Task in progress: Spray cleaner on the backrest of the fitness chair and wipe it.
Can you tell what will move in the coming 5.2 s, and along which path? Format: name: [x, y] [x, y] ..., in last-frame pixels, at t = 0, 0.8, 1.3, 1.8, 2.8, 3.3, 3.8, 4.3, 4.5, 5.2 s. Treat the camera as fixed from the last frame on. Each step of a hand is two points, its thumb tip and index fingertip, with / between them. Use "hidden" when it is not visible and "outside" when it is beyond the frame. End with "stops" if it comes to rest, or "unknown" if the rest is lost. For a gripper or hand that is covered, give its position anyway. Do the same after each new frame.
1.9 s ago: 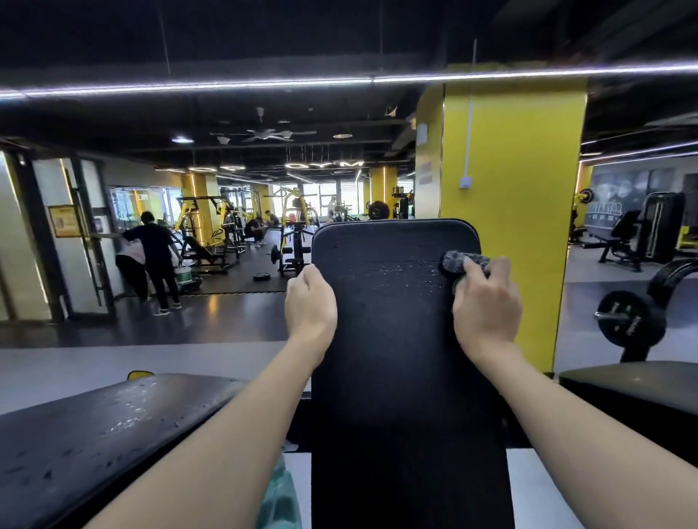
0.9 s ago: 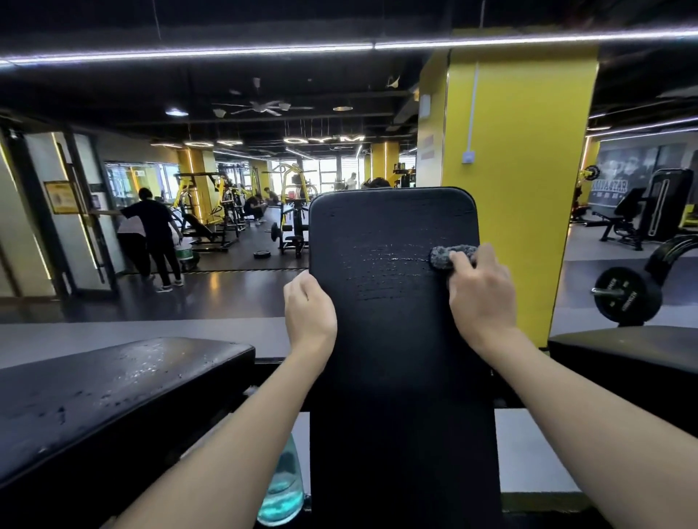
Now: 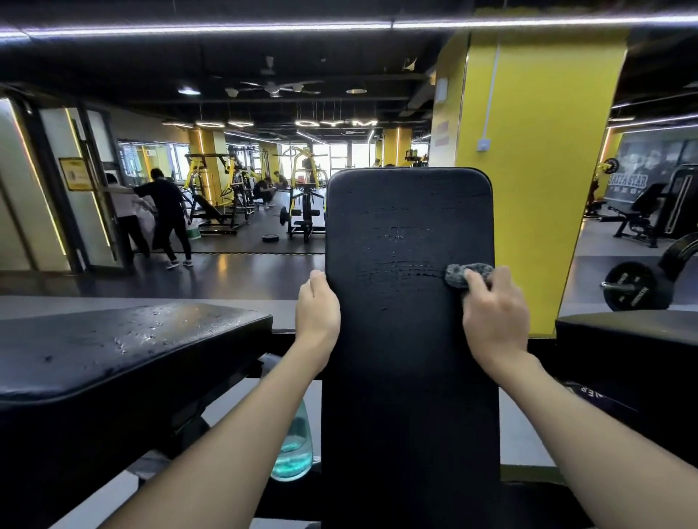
dark gray cleaning cloth: [467, 275] [416, 306] [401, 326] [454, 363] [476, 421] [353, 467] [446, 512] [293, 489] [275, 454] [256, 428]
green spray bottle: [294, 436] [294, 436] [294, 436] [294, 436] [294, 436] [294, 436] [294, 436] [294, 436] [286, 411] [282, 436]
left hand: [312, 275]/[334, 279] [317, 309]/[338, 313] [312, 350]/[325, 338] [310, 369]/[321, 354] [306, 436]/[335, 428] [301, 453]/[325, 441] [314, 473]/[323, 460] [284, 466]/[310, 469] [270, 432]/[286, 426] [254, 414]/[258, 397]
right hand: [483, 297]/[478, 275] [437, 317]/[428, 309] [413, 344]/[407, 327] [475, 382]/[464, 362] [491, 450]/[483, 419] [376, 477]/[363, 463] [426, 527]/[442, 511] [286, 504]/[288, 477] [288, 426]/[284, 418] [274, 388]/[285, 393]

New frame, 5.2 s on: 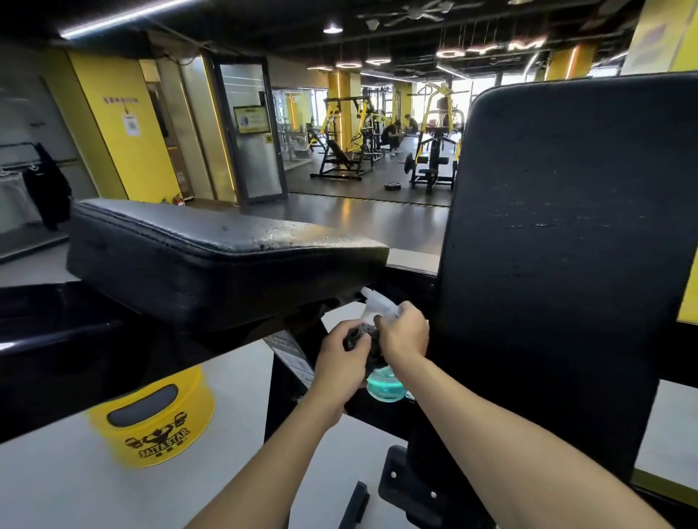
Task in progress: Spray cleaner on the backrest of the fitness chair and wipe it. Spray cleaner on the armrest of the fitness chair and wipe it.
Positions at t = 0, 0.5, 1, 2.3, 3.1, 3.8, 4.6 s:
dark gray cleaning cloth: [363, 342] [382, 325] [429, 248] [216, 167] [413, 314] [392, 356] [389, 374]
green spray bottle: [384, 358] [401, 344] [448, 287] [499, 244] [443, 277] [404, 327] [399, 348]
left hand: [363, 330]/[368, 317] [429, 348]/[397, 317] [489, 277]/[458, 224] [156, 29]/[174, 62] [465, 285]/[444, 274] [417, 329]/[409, 313] [407, 336]/[380, 325]
right hand: [382, 315]/[392, 321] [411, 283]/[434, 308] [423, 206]/[425, 193] [427, 218]/[416, 237] [405, 214]/[399, 203] [421, 297]/[436, 274] [434, 294]/[440, 292]

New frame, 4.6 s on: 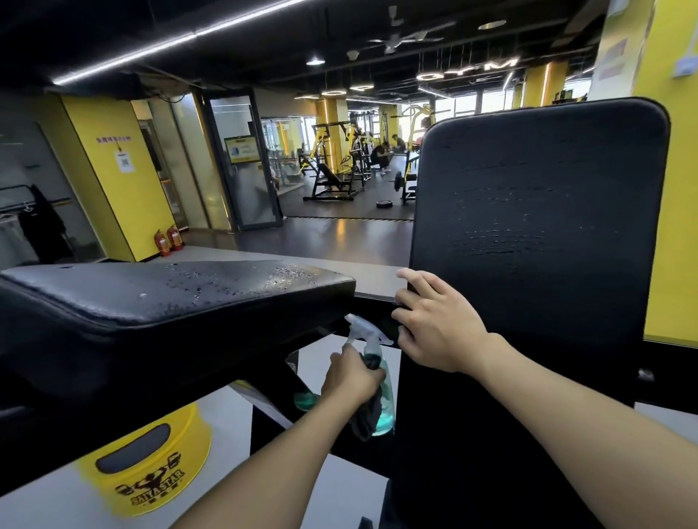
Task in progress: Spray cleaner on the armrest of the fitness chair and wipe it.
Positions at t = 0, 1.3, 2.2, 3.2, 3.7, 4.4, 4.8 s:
dark gray cleaning cloth: [368, 410] [292, 227] [288, 251] [299, 252] [299, 253] [315, 254] [317, 253]
left hand: [384, 368]/[357, 358] [144, 172]/[162, 183] [145, 205]/[143, 243] [144, 188]/[147, 237] [145, 188]/[150, 237] [125, 210]/[154, 254] [134, 239]/[175, 253]
right hand: [403, 326]/[411, 322] [290, 204]/[268, 210] [281, 255]/[272, 263] [294, 257]/[283, 266] [298, 256]/[287, 264] [309, 258]/[289, 262] [309, 264]/[298, 269]

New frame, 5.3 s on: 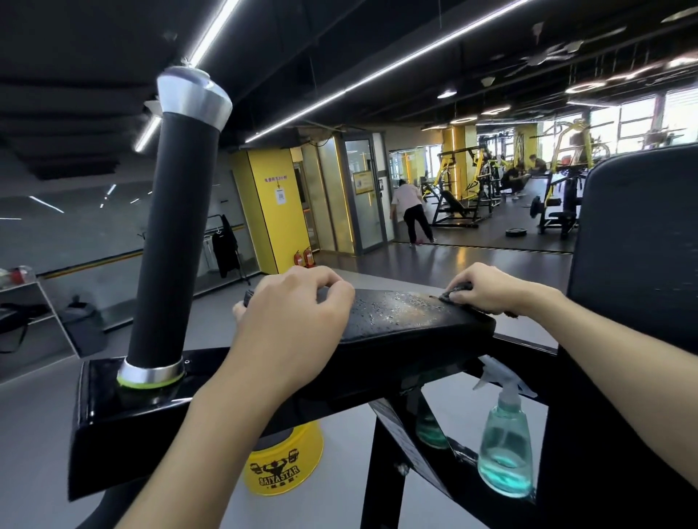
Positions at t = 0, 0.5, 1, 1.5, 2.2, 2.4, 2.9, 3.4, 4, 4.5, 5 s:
dark gray cleaning cloth: [458, 291] [470, 298] [484, 301] [460, 297] [444, 291] [450, 288] [427, 285] [434, 285] [417, 283] [405, 281] [422, 285]
left hand: [336, 276]/[356, 289] [333, 278]/[355, 291] [335, 278]/[355, 294] [334, 279]/[355, 294] [335, 280]/[354, 293] [336, 280]/[355, 293] [334, 280]/[355, 296] [332, 280]/[353, 300] stops
right hand: [451, 297]/[444, 301] [465, 302]/[454, 310] [476, 305]/[466, 312] [453, 303]/[444, 311] [437, 299]/[428, 303] [446, 296]/[438, 301] [423, 295]/[418, 300] [434, 292]/[428, 300] [415, 288]/[409, 294] [402, 289]/[397, 296] [415, 291]/[408, 297]

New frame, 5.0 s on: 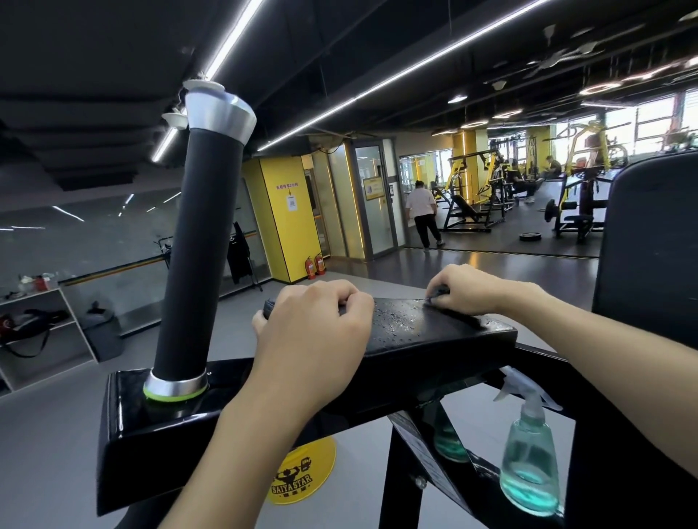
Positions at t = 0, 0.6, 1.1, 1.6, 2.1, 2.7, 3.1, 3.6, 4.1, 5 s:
dark gray cleaning cloth: [440, 293] [436, 296] [463, 299] [465, 307] [479, 307] [447, 301] [447, 298] [426, 294] [426, 290] [411, 288]
right hand: [432, 300]/[426, 306] [428, 304]/[420, 309] [458, 307]/[448, 311] [450, 314]/[443, 322] [467, 314]/[458, 321] [432, 307]/[425, 314] [433, 306]/[430, 313] [413, 304]/[410, 309] [418, 298]/[417, 294] [400, 296]/[396, 301]

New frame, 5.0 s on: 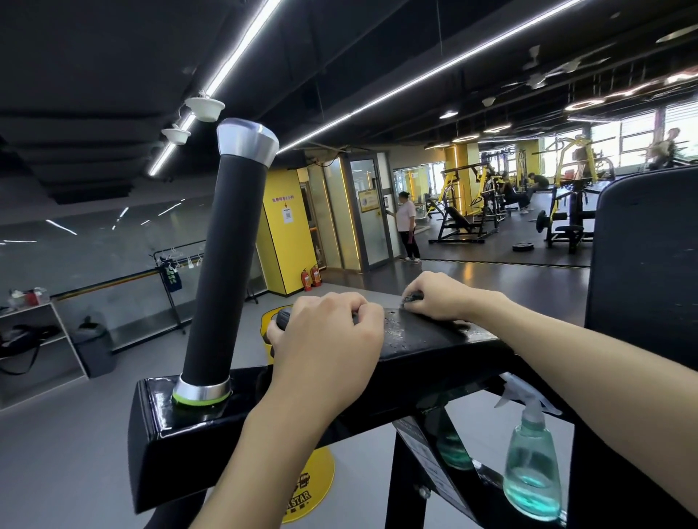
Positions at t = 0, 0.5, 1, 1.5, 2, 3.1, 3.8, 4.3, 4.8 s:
dark gray cleaning cloth: [413, 298] [407, 299] [425, 304] [429, 308] [444, 311] [449, 316] [420, 307] [413, 304] [401, 303]
left hand: [363, 298]/[382, 320] [356, 298]/[377, 319] [357, 299]/[377, 320] [356, 299]/[377, 321] [354, 300]/[375, 323] [355, 299]/[376, 323] [354, 300]/[376, 320] [331, 295]/[339, 301] [316, 321]/[317, 318]
right hand: [403, 305]/[399, 311] [399, 307]/[395, 312] [410, 311]/[405, 318] [418, 315]/[412, 322] [426, 318]/[422, 328] [428, 320]/[421, 329] [404, 315]/[398, 323] [394, 312]/[390, 320] [395, 309]/[383, 310]

